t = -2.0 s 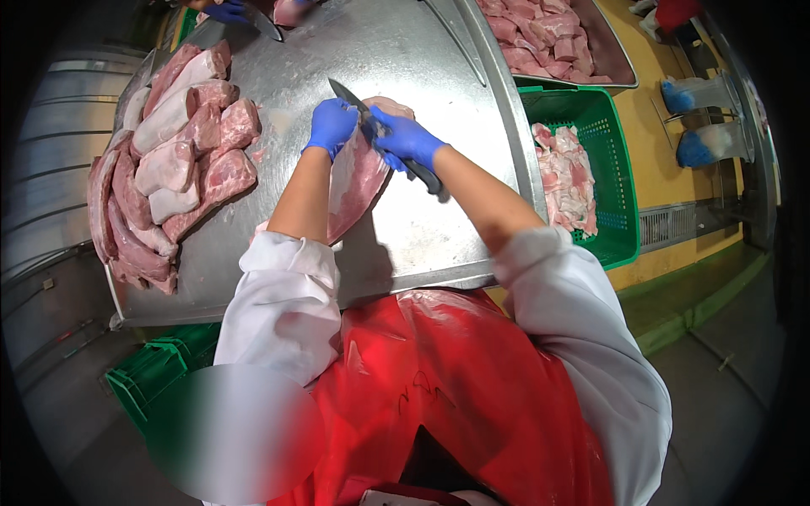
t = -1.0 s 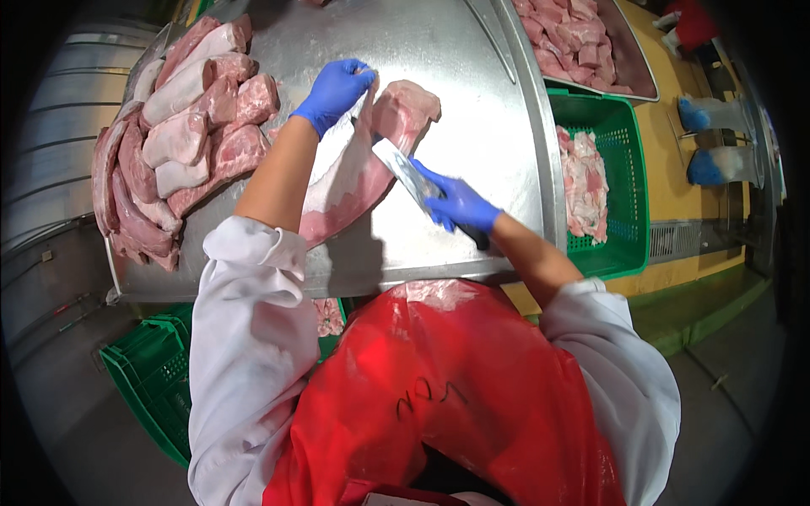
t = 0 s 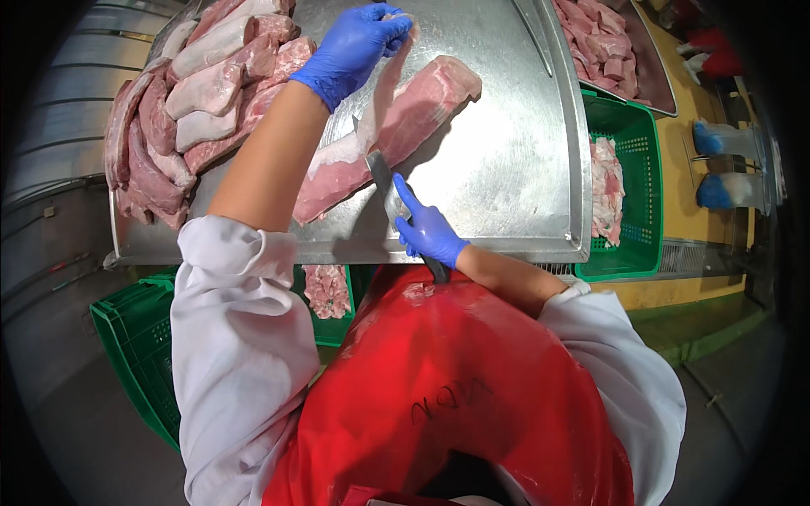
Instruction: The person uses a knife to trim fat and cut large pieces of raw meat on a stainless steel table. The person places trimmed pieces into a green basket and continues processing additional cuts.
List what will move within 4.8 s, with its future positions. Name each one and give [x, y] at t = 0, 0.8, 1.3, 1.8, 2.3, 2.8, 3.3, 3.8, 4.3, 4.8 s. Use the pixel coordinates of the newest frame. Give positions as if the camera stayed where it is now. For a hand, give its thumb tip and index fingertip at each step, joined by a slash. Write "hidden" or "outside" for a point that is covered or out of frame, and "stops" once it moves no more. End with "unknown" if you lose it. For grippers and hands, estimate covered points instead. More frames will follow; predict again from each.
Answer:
black-handled knife: [401, 213] [337, 193] [314, 206] [336, 229] [444, 158] [452, 111] [416, 90] [421, 160] [400, 179] [360, 215]
long pork loin: [386, 139] [364, 149] [364, 149] [364, 149] [357, 154] [421, 130] [393, 153] [386, 162] [379, 166] [337, 174]
pale strip of fat: [383, 89] [238, 172] [147, 249] [133, 309] hidden hidden hidden hidden hidden hidden
pink strip of meat: hidden hidden hidden hidden hidden hidden hidden [369, 127] [351, 126] [267, 159]
left hand: [409, 23]/[409, 30] [202, 60]/[216, 64] [48, 211]/[51, 214] [76, 385]/[77, 382] [284, 177]/[268, 163] [411, 84]/[393, 87] [386, 90]/[385, 95] [377, 78]/[377, 85] [355, 69]/[358, 69] [234, 112]/[240, 108]
right hand: [398, 206]/[395, 160] [339, 210]/[343, 178] [322, 216]/[314, 179] [335, 234]/[333, 206] [437, 167]/[436, 128] [450, 121]/[456, 84] [408, 92]/[415, 65] [415, 157]/[408, 119] [393, 176]/[389, 137] [362, 211]/[346, 174]

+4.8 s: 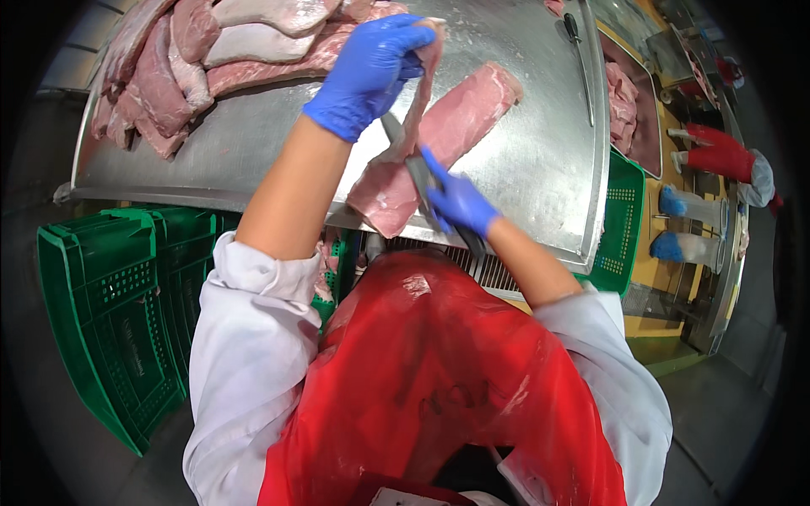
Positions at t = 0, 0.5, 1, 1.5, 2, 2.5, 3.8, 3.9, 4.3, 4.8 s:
black-handled knife: [430, 190] [389, 226] [498, 99] [517, 112] [467, 125] [495, 178] [558, 159] [545, 158] [512, 253] [589, 276]
long pork loin: [433, 143] [434, 140] [448, 154] [506, 155] [515, 153] [514, 159] [515, 163] [516, 166] [559, 179] [574, 188]
pork loin half: hidden hidden hidden hidden hidden hidden hidden hidden [440, 155] [679, 78]
pink strip of meat: [419, 95] [179, 278] hidden hidden hidden hidden hidden hidden hidden hidden
left hand: [418, 31]/[420, 33] [84, 310]/[88, 278] [439, 183]/[427, 174] [460, 125]/[456, 133] [445, 128]/[444, 134] [440, 133]/[436, 139] [469, 166]/[477, 145] [468, 167]/[477, 147] [445, 153]/[441, 138] [555, 196]/[564, 157]
right hand: [435, 187]/[427, 147] [400, 239]/[379, 199] [493, 99]/[508, 73] [514, 122]/[520, 89] [482, 139]/[468, 105] [516, 195]/[494, 159] [553, 172]/[573, 149] [543, 175]/[558, 144] [515, 282]/[529, 244] [580, 289]/[602, 268]

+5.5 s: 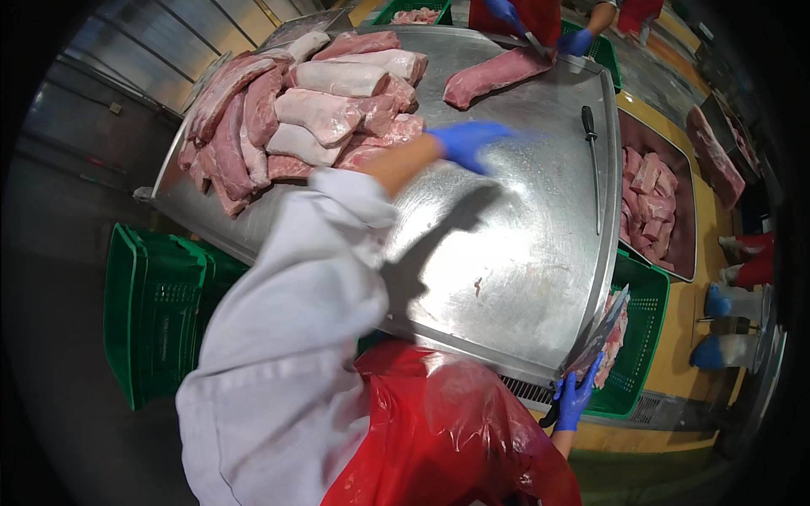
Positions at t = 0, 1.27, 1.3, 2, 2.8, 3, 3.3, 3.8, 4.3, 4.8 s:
black-handled knife: [585, 358] [523, 337] [529, 340] [536, 268] [498, 216] [491, 247] [478, 271] [477, 320] [555, 386] [571, 400]
fat-covered pork loin: hidden [328, 112] [345, 108] [439, 251] [434, 258] [437, 260] [445, 239] [453, 243] [444, 228] [458, 230]
left hand: [488, 173]/[514, 132] [287, 35]/[298, 4] [304, 45]/[320, 10] [477, 229]/[484, 197] [474, 216]/[478, 182] [476, 210]/[477, 177] [481, 186]/[481, 155] [469, 236]/[471, 212] [480, 220]/[459, 183] [457, 220]/[453, 197]
right hand: [570, 373]/[601, 355] [507, 359]/[542, 340] [511, 362]/[547, 343] [528, 278]/[541, 258] [495, 220]/[504, 192] [493, 242]/[503, 212] [483, 257]/[497, 228] [475, 318]/[487, 284] [548, 397]/[572, 365] [558, 411]/[589, 394]

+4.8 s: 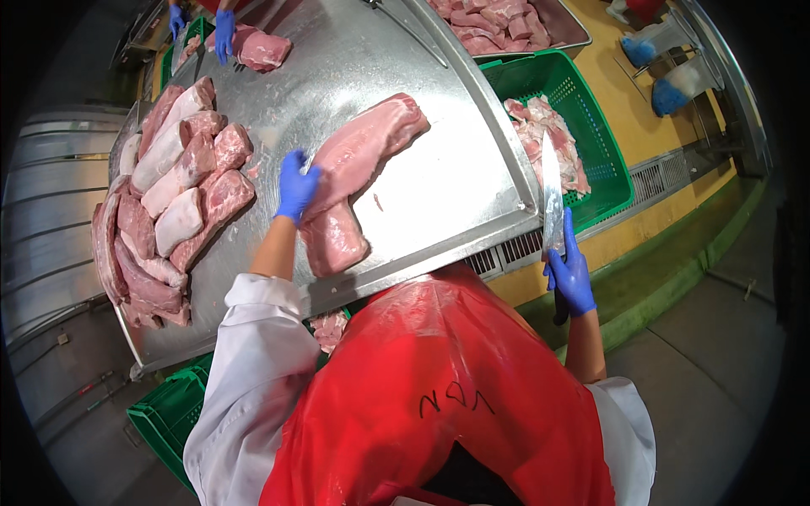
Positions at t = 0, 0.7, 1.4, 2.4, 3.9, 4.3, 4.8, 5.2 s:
black-handled knife: [554, 230] [417, 113] [345, 242] [310, 294] [529, 237] [502, 202] [443, 175] [411, 194]
fat-covered pork loin: [344, 171] [357, 157] [321, 184] [315, 198] [342, 196] [331, 211] [327, 219] [325, 224]
thin strip of meat: hidden hidden [214, 192] [171, 408] hidden hidden hidden hidden
left hand: [320, 167]/[304, 153] [380, 101]/[374, 106] [161, 155]/[168, 151] [100, 472]/[90, 455] [357, 154]/[350, 138] [376, 155]/[370, 147] [348, 170]/[335, 164] [345, 165]/[337, 163]
right hand: [550, 251]/[568, 211] [410, 124]/[420, 91] [339, 242]/[320, 212] [316, 291]/[284, 275] [523, 253]/[536, 213] [497, 212]/[503, 171] [430, 184]/[433, 139] [413, 202]/[397, 161]

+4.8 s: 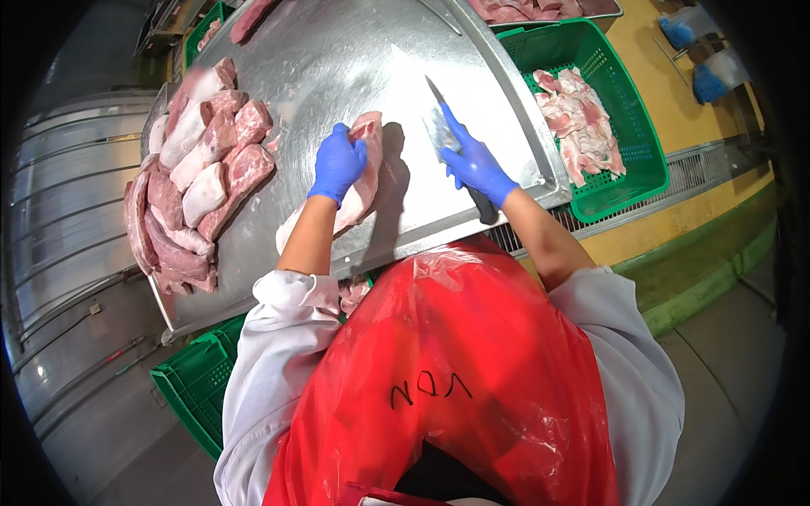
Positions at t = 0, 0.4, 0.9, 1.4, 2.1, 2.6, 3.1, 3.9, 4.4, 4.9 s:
black-handled knife: [456, 145] [422, 165] [400, 160] [365, 146] [369, 184] [347, 204] [331, 239] [298, 250] [302, 277] [378, 255]
long strip of fat: hidden hidden hidden [344, 147] [343, 144] [334, 176] [310, 213] [304, 231] [271, 239] [239, 166]
left hand: [360, 141]/[348, 136] [357, 136]/[350, 135] [362, 122]/[346, 124] [334, 109]/[333, 112] [368, 99]/[360, 96] [373, 132]/[361, 129] [347, 176]/[340, 176] [366, 258]/[366, 257] [302, 231]/[307, 228] [196, 207]/[198, 203]
right hand: [442, 154]/[445, 108] [423, 173]/[408, 131] [403, 167]/[380, 129] [372, 161]/[355, 128] [368, 204]/[367, 178] [345, 218]/[349, 182] [338, 256]/[337, 222] [289, 255]/[291, 237] [279, 264]/[276, 243] [400, 259]/[361, 240]

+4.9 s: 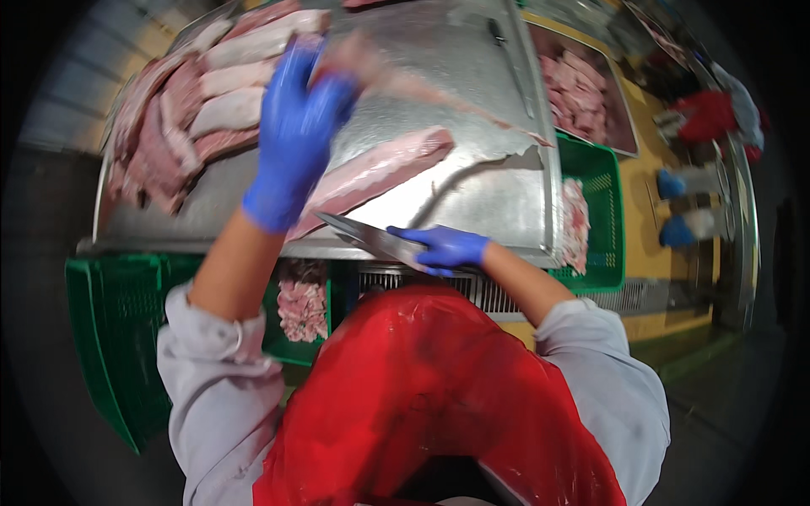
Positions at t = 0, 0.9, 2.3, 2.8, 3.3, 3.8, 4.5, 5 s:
black-handled knife: [399, 248] [514, 175] [465, 197] [504, 235] [621, 289] [476, 164] [438, 170] [505, 172]
long strip of fat: [424, 91] [418, 197] [441, 212] [594, 109] hidden hidden hidden hidden
small meat trimmings: hidden hidden [507, 173] [507, 173] [464, 186] hidden hidden hidden
left hand: [344, 87]/[343, 87] [501, 189]/[494, 182] [447, 216]/[447, 206] [594, 137]/[578, 121] [494, 187]/[490, 171] [293, 268]/[290, 256] [372, 166]/[367, 158] [424, 138]/[410, 138]
right hand: [419, 260]/[389, 228] [516, 191]/[524, 163] [485, 214]/[464, 186] [519, 250]/[505, 218] [611, 295]/[633, 284] [477, 180]/[488, 151] [433, 187]/[449, 157] [495, 188]/[515, 161]

